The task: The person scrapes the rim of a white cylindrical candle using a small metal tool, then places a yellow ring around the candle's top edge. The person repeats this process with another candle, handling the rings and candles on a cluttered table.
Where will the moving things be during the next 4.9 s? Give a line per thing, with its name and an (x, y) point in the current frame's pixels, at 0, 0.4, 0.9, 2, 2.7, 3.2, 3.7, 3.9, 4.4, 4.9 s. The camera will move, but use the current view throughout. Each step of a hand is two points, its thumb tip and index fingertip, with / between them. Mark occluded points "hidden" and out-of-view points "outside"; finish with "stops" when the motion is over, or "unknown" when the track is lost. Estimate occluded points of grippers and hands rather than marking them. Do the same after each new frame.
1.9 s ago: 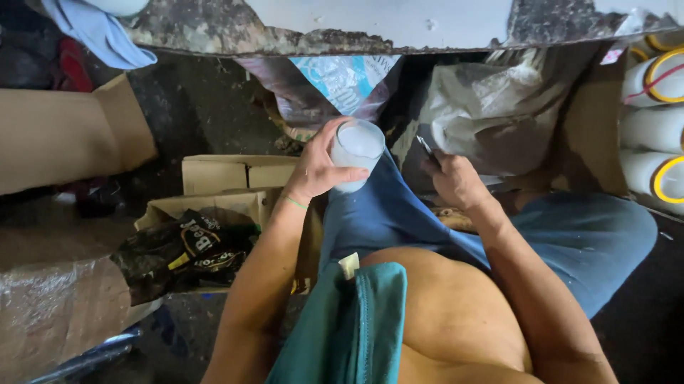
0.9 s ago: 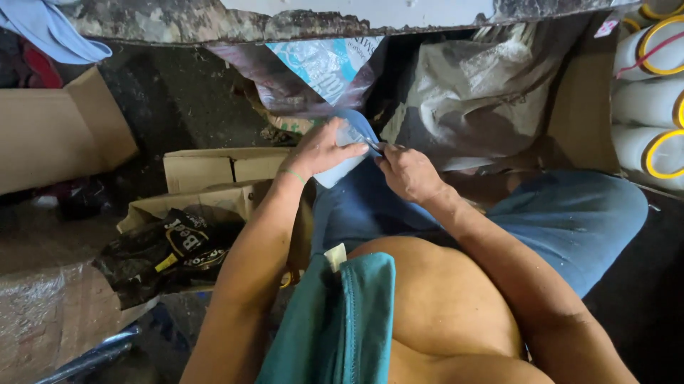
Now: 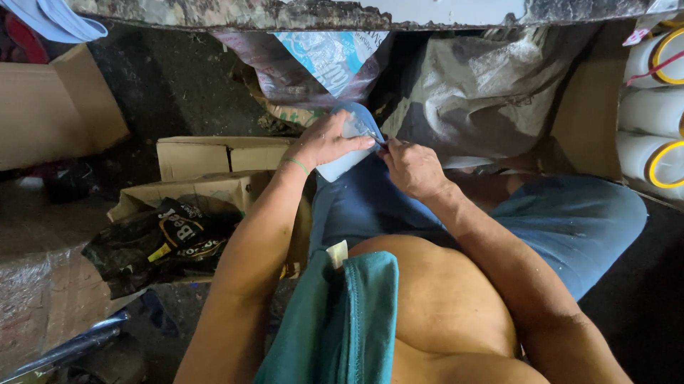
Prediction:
white candle in glass jar: (345, 149) (345, 150) (347, 150) (345, 149) (348, 149) (349, 141) (353, 141) stops
right hand: (384, 156)/(392, 150) (387, 155)/(400, 159) (389, 155)/(401, 158) (401, 154)/(406, 155) (386, 154)/(393, 154) (394, 158)/(400, 157) (384, 156)/(393, 156) stops

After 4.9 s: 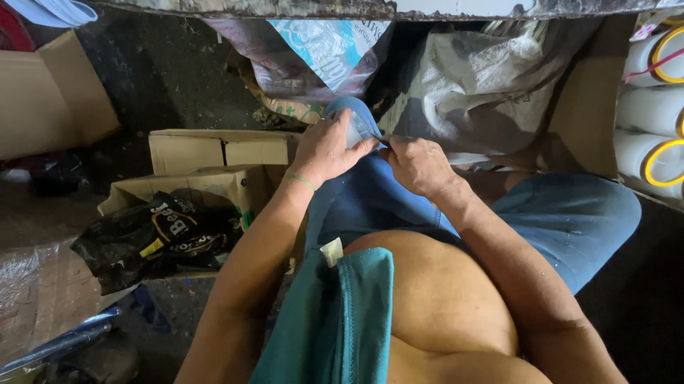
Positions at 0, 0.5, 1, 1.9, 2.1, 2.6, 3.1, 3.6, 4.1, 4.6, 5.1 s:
white candle in glass jar: (354, 133) (352, 134) (355, 134) (356, 135) (356, 135) (355, 136) (348, 135) (400, 111) outside outside outside
small metal cutting pliers: (383, 141) (386, 140) (381, 145) (383, 145) (383, 144) (383, 141) (416, 135) (434, 135) outside outside outside
left hand: (374, 143)/(348, 119) (374, 144)/(345, 119) (377, 145)/(349, 120) (376, 145)/(348, 118) (376, 146)/(348, 118) (376, 146)/(348, 118) (357, 165)/(343, 105) (403, 145)/(386, 90) (422, 51)/outside outside outside
right hand: (387, 153)/(396, 155) (392, 158)/(400, 159) (383, 153)/(391, 153) (389, 155)/(396, 157) (389, 159)/(398, 160) (389, 150)/(397, 158) (418, 149)/(419, 140) (428, 148)/(433, 154) (560, 21)/outside outside outside

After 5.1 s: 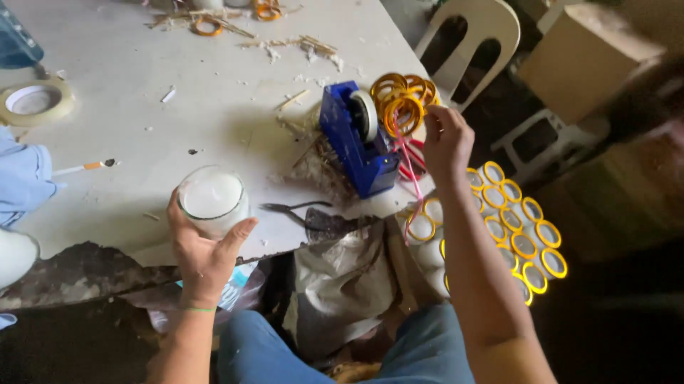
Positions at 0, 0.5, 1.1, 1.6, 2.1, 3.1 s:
yellow plastic ring: hidden (400, 104) (428, 147) (401, 312) (302, 223) (208, 190)
left hand: (253, 221)/(184, 186) (255, 219)/(188, 185) (253, 217)/(186, 184) (253, 221)/(190, 187) (255, 223)/(184, 179) (239, 212)/(184, 171)
right hand: (429, 114)/(427, 110) (406, 114)/(407, 93) (440, 138)/(434, 122) (429, 313)/(414, 315) (327, 252)/(318, 250) (229, 202)/(216, 204)

